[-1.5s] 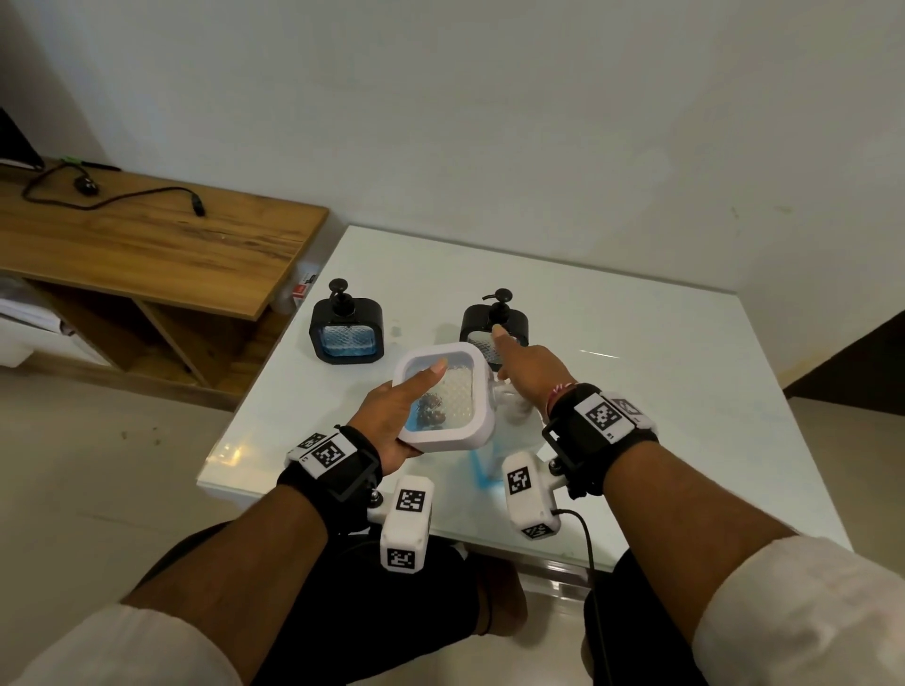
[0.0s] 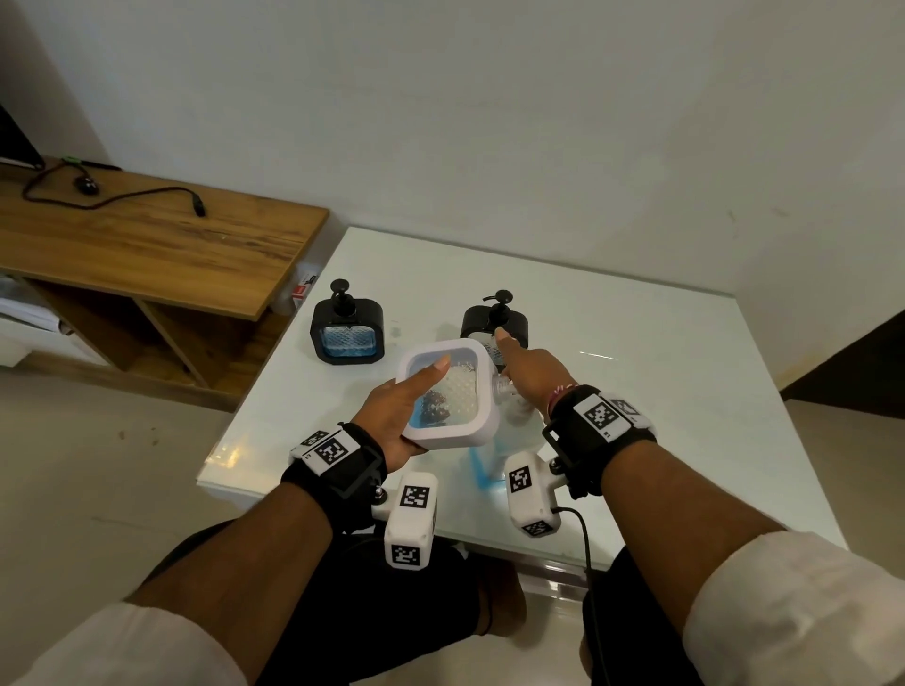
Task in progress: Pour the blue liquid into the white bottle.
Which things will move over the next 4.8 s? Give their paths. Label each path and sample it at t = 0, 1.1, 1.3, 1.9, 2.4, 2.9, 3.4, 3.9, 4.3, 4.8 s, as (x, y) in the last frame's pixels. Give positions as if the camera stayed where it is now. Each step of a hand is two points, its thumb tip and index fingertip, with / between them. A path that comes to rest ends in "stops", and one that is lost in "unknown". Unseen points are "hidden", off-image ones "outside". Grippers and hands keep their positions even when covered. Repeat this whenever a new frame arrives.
right hand: (499, 328)/(503, 363) (496, 336)/(506, 366) (500, 330)/(497, 370) (512, 363)/(508, 371) (500, 333)/(493, 368) (498, 333)/(494, 364) (501, 333)/(492, 377) (502, 332)/(489, 372) (507, 334)/(494, 379) (508, 336)/(497, 379)

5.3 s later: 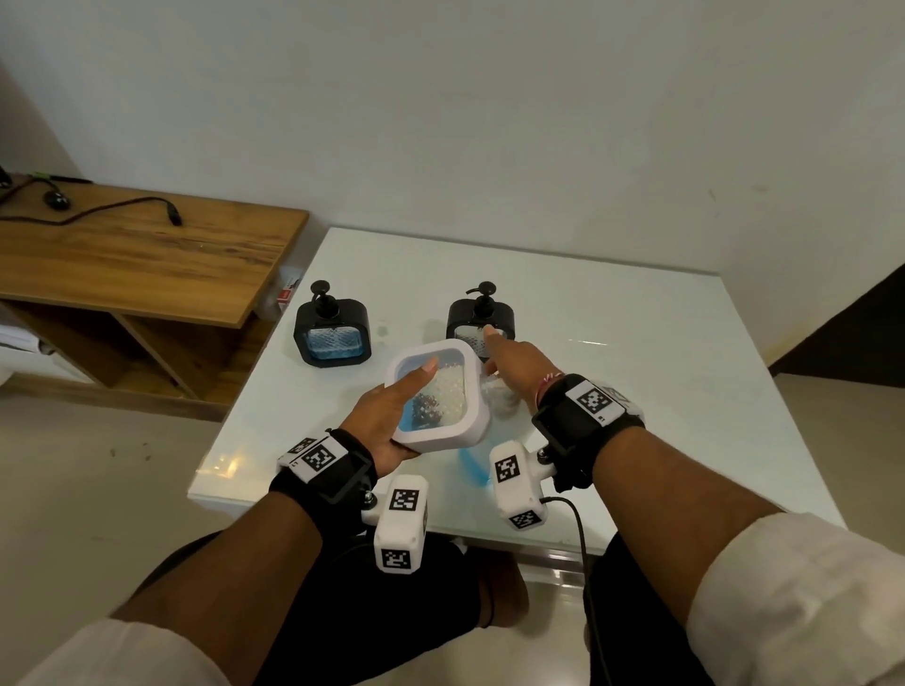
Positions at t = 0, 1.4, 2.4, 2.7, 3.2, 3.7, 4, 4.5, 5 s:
right hand: (488, 328)/(485, 362) (489, 328)/(487, 363) (488, 331)/(495, 357) (484, 320)/(488, 354) (483, 321)/(489, 355) (483, 324)/(494, 349) (487, 346)/(490, 363) stops

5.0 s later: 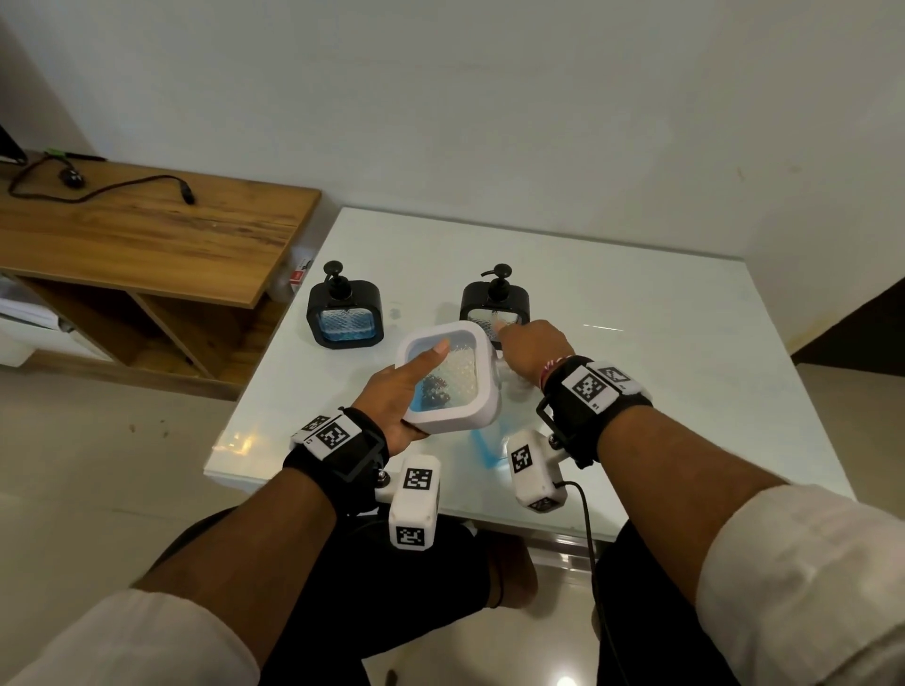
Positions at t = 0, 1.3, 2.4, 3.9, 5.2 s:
right hand: (507, 333)/(506, 345) (498, 310)/(506, 339) (508, 307)/(516, 340) (505, 309)/(509, 345) (501, 316)/(513, 347)

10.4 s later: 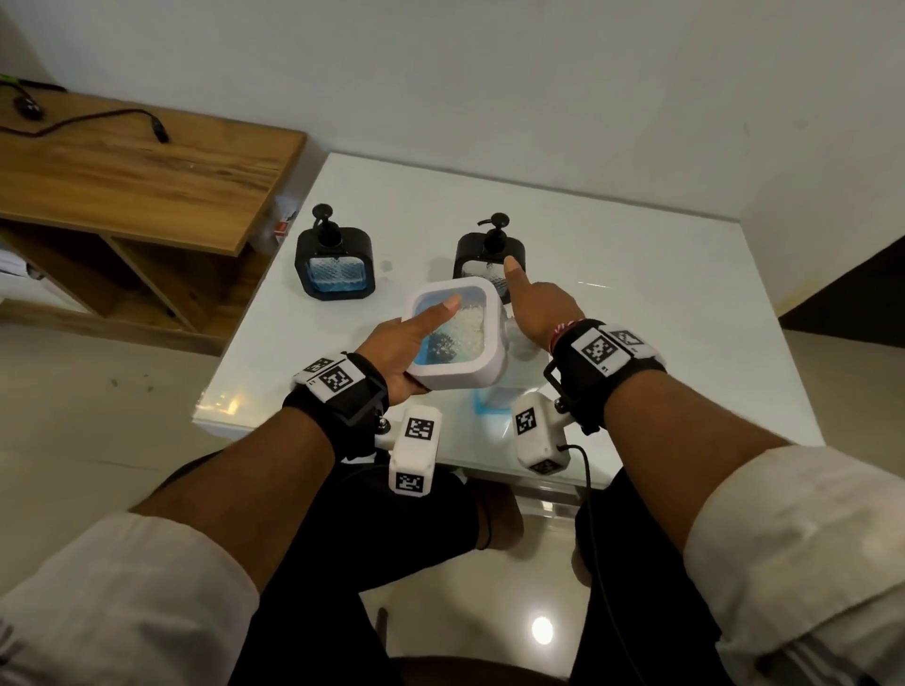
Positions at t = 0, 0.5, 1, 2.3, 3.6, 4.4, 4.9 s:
left hand: (463, 303)/(453, 317) (464, 302)/(451, 316) (463, 303)/(453, 318) (406, 274)/(463, 307) (426, 287)/(469, 311) (435, 288)/(466, 314) (437, 292)/(465, 319)
right hand: (508, 257)/(514, 303) (510, 258)/(510, 308) (512, 257)/(508, 309) (507, 261)/(507, 308) (514, 265)/(509, 313) (520, 271)/(511, 324) (529, 273)/(519, 314)

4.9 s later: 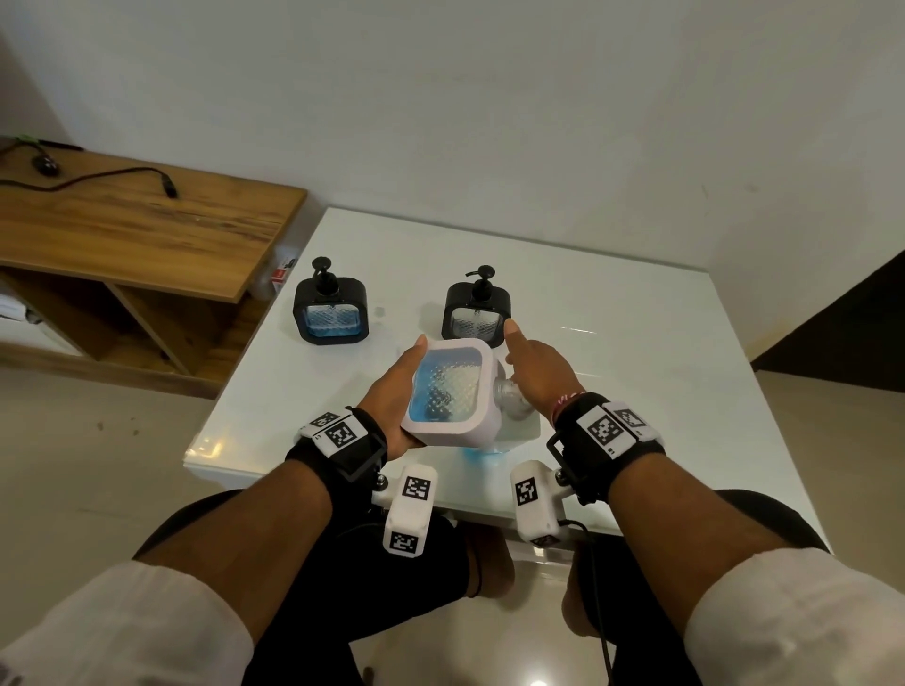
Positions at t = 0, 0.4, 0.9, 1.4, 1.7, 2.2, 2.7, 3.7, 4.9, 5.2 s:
white square soap dispenser bottle: (452, 392) (454, 395) (456, 398) (455, 398) (456, 396) (451, 390) (453, 389) (454, 381) (443, 377) (440, 379)
left hand: (427, 339)/(454, 363) (428, 344)/(459, 366) (431, 345)/(458, 370) (433, 347)/(450, 371) (425, 345)/(449, 369) (416, 344)/(448, 364) (420, 343)/(447, 362) (422, 334)/(442, 355) (403, 334)/(422, 354) (399, 337)/(416, 356)
right hand: (512, 322)/(504, 359) (516, 325)/(513, 374) (518, 324)/(507, 367) (518, 324)/(507, 369) (532, 311)/(515, 355) (507, 317)/(507, 364) (514, 315)/(502, 359) (521, 319)/(499, 358) (508, 333)/(483, 369) (507, 331)/(474, 356)

